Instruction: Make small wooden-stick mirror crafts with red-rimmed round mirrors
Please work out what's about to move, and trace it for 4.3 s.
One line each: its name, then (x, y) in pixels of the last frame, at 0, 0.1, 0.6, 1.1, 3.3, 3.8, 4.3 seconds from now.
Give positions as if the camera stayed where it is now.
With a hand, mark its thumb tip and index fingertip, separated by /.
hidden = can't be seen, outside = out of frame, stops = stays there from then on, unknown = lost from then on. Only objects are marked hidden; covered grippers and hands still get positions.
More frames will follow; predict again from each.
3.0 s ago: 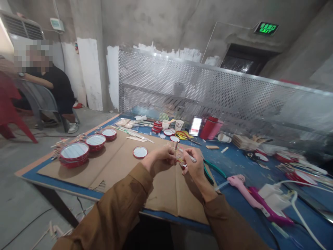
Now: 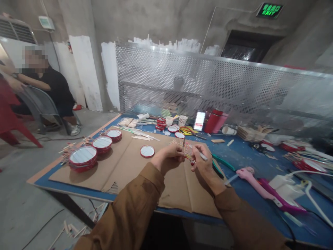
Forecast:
white marker pen: (200, 154) (199, 155) (194, 155) (195, 155) hidden (195, 152) (169, 157)
right hand: (193, 147)/(192, 148) (191, 148)/(191, 149) (188, 151)/(187, 152) (188, 150)/(186, 152) unknown

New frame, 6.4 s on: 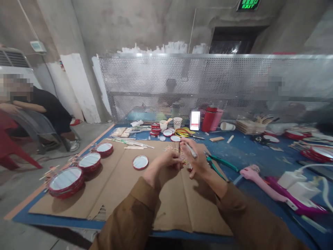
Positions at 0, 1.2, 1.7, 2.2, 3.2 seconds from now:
right hand: (183, 146)/(179, 141) (184, 145)/(186, 152) stops

